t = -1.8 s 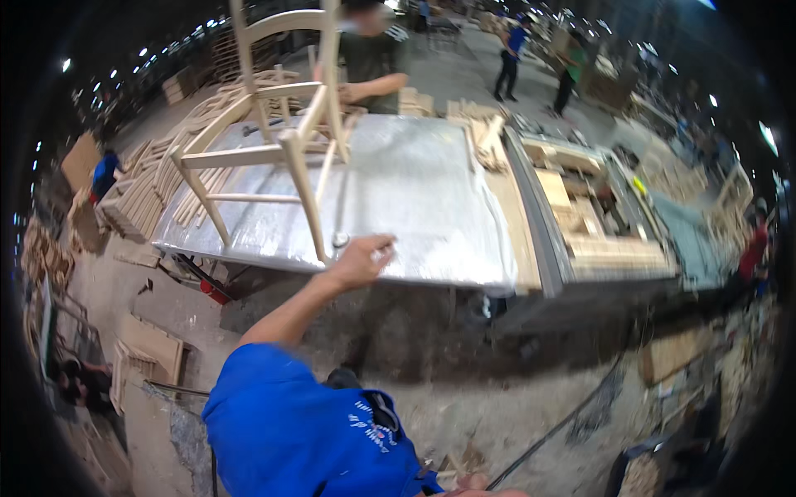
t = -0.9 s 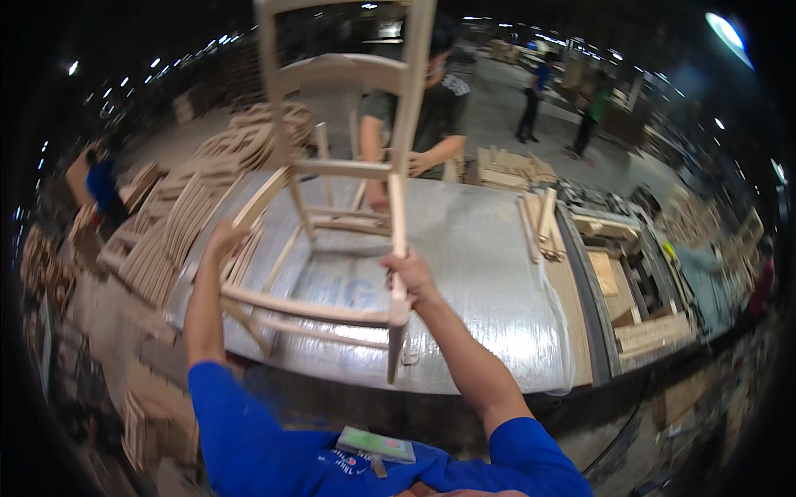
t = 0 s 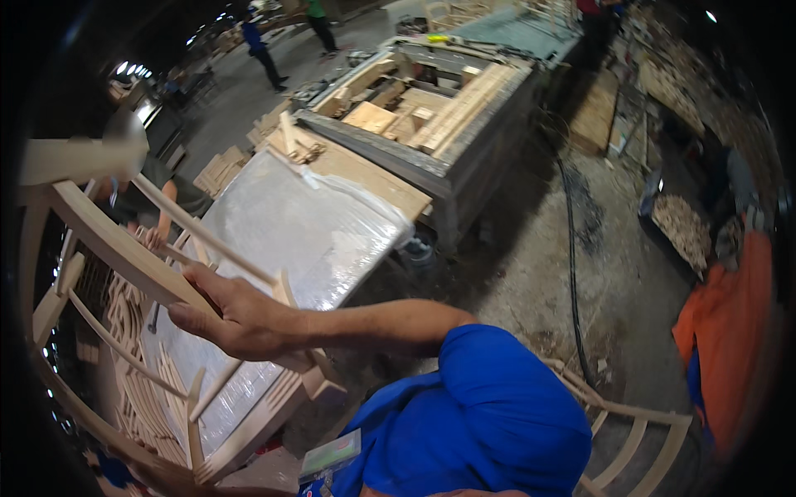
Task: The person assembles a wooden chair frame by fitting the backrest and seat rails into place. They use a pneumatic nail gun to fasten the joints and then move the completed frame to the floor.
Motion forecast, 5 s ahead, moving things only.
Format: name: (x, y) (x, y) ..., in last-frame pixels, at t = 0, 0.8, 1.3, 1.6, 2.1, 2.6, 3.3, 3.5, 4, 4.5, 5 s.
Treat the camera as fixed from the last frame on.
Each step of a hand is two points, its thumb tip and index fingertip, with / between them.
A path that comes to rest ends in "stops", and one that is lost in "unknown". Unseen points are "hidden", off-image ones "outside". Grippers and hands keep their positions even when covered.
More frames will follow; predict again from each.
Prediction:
wooden chair frame: (143, 317) (524, 61) (563, 4) outside outside outside (395, 24) (393, 32) (398, 38) (390, 65) (397, 90)
left hand: (115, 448)/(121, 434) (286, 88)/(315, 65) (409, 22)/(415, 21) (446, 19)/(436, 22) (437, 27)/(422, 38) (395, 30)/(390, 45) (384, 55)/(389, 62) (385, 62)/(389, 68) (387, 65)/(389, 70) (376, 92)/(378, 96) (386, 115)/(381, 120)
right hand: (174, 315)/(182, 298) (649, 0)/outside outside/(631, 1) outside outside outside/(461, 0) (438, 30)/(439, 33) (439, 36)/(440, 39) (439, 37)/(444, 41) (424, 55)/(429, 58) (431, 78)/(435, 81)

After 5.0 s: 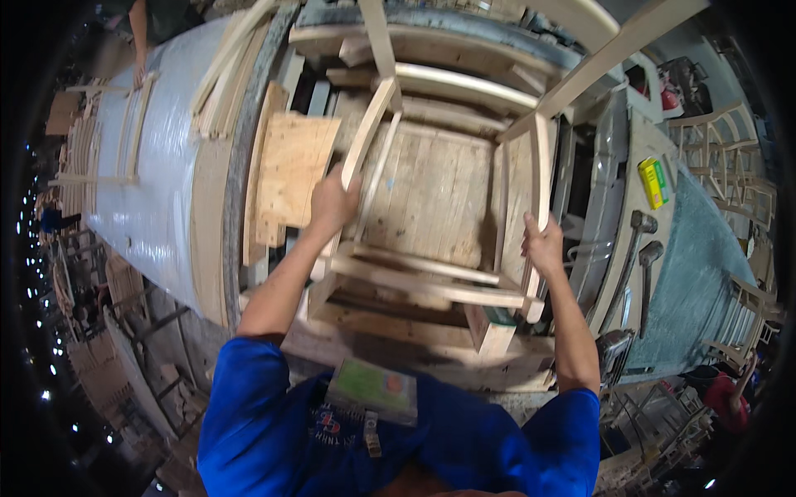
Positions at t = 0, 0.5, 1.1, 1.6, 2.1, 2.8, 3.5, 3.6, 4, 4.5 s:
wooden chair frame: (450, 155) (440, 168) (427, 172) (423, 173) (418, 177) (406, 187) (430, 158) stops
left hand: (359, 176)/(351, 168) (357, 174)/(349, 164) (330, 187)/(318, 180) (321, 196)/(323, 157) (333, 200)/(306, 162) (331, 200)/(307, 165) (321, 201)/(303, 165) (320, 203)/(300, 168) (321, 196)/(298, 165) (316, 193)/(296, 161)
right hand: (526, 213)/(526, 218) (527, 206)/(528, 215) (511, 207)/(513, 216) (499, 209)/(504, 214) (499, 211)/(504, 216) (577, 219)/(553, 213) (532, 255)/(535, 242) (560, 283)/(566, 270) (591, 371)/(598, 374) (590, 352)/(590, 353)

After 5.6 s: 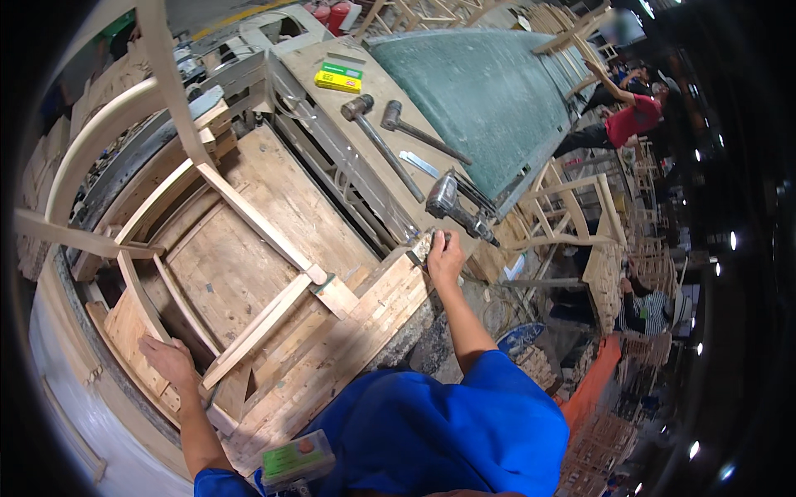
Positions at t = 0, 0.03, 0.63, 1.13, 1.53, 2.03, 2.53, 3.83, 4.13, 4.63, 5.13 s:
left hand: (169, 341)/(139, 332) (170, 340)/(140, 331) (169, 329)/(139, 328) (170, 324)/(141, 323) (167, 330)/(140, 326) (167, 330)/(140, 325) (225, 308)/(218, 302) (217, 304)/(221, 308) (211, 311)/(211, 310) (206, 320)/(205, 321) (201, 329)/(205, 338)
right hand: (439, 232)/(442, 231) (440, 232)/(443, 231) (457, 212)/(447, 229) (453, 216)/(460, 221) (450, 220)/(460, 221) (446, 219)/(455, 223) (454, 206)/(447, 227) (456, 217)/(456, 224) (441, 202)/(449, 194) (391, 161)/(394, 151) (382, 176)/(381, 162)

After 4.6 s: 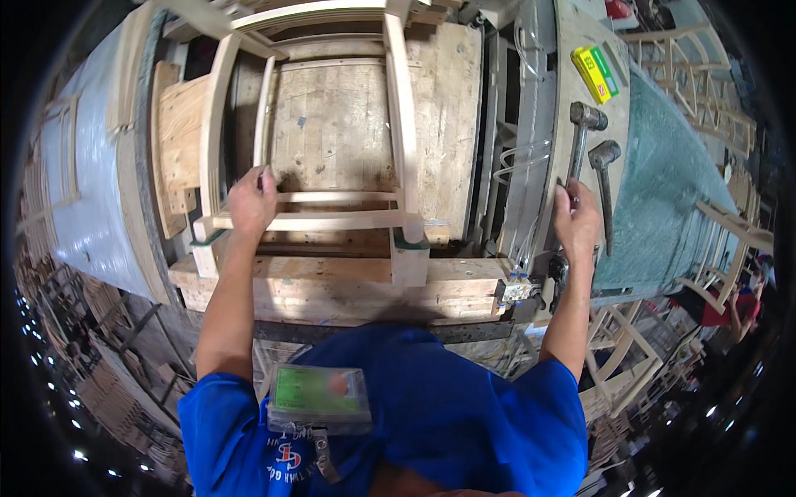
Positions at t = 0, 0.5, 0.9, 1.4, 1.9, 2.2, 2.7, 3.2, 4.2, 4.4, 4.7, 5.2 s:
mallet with long metal handle: (581, 140) (581, 140) (581, 140) (585, 139) (579, 132) (593, 119) (482, 240) (566, 221) (575, 136) (577, 138) (577, 153) (577, 147)
left hand: (268, 169)/(267, 167) (257, 171)/(255, 180) (256, 170)/(255, 180) (263, 169)/(259, 187) (268, 168)/(266, 173) (267, 165)/(264, 167) (266, 161)/(263, 164) (266, 163)/(265, 168) stops
right hand: (566, 192)/(575, 183) (547, 196)/(557, 182) (543, 192)/(555, 176) (550, 169)/(561, 161) (570, 158)/(581, 158) (585, 151)/(578, 158) (496, 319)/(486, 305) (511, 294)/(503, 290) (563, 168)/(577, 169) (559, 184)/(577, 176) (543, 223)/(562, 212) (431, 237)/(444, 214)

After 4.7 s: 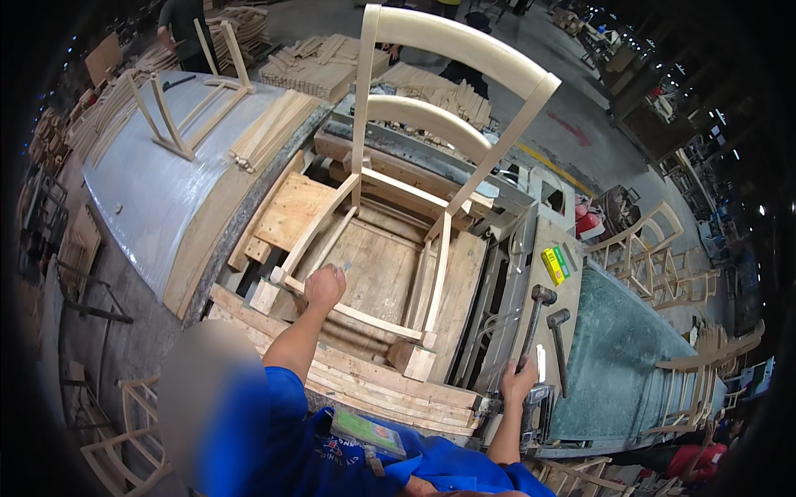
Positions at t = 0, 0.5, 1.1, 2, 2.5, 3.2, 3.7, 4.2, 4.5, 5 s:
wooden chair frame: (392, 217) (392, 217) (387, 220) (381, 239) (381, 241) (381, 244) (378, 251) (381, 241) stops
left hand: (341, 269)/(334, 274) (342, 269)/(336, 273) (338, 271)/(333, 274) (345, 280)/(339, 286) (344, 278)/(337, 284) (344, 280)/(336, 285) (337, 277)/(329, 282) (331, 278)/(322, 284) stops
right hand: (512, 362)/(525, 354) (439, 347)/(450, 334) (415, 303)/(434, 287) (369, 297)/(378, 306) (369, 297)/(377, 305) (368, 298)/(375, 307) (358, 298)/(363, 305) (346, 304)/(351, 308) (383, 318)/(386, 306) (536, 401)/(542, 406)

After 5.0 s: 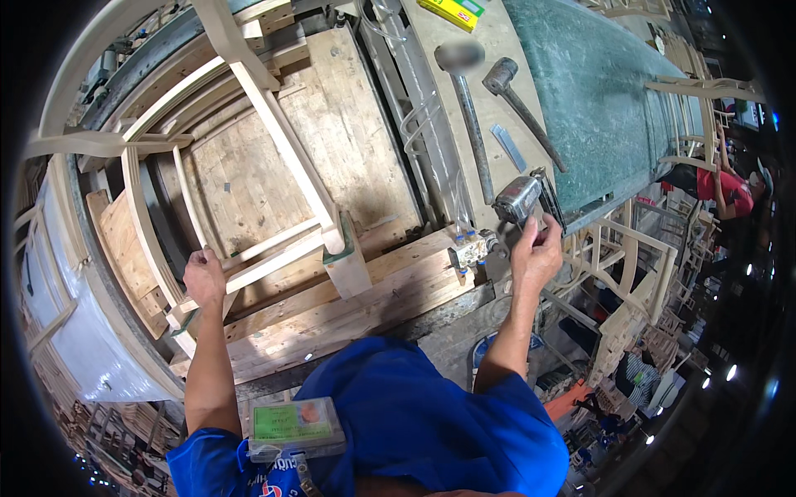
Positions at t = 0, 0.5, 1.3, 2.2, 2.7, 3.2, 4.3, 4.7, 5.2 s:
left hand: (206, 247)/(207, 258) (211, 248)/(213, 255) (211, 248)/(216, 258) (153, 201)/(122, 197) (151, 219)/(124, 200) (150, 222)/(124, 201) (152, 229)/(124, 205) (155, 227)/(126, 206) (157, 225)/(125, 218)
right hand: (533, 220)/(543, 218) (516, 238)/(514, 235) (520, 233)/(516, 233) (511, 239)/(515, 238) (433, 169)/(440, 159) (288, 152)/(295, 131) (283, 150)/(291, 129) (282, 149)/(291, 129) (284, 147)/(298, 127)

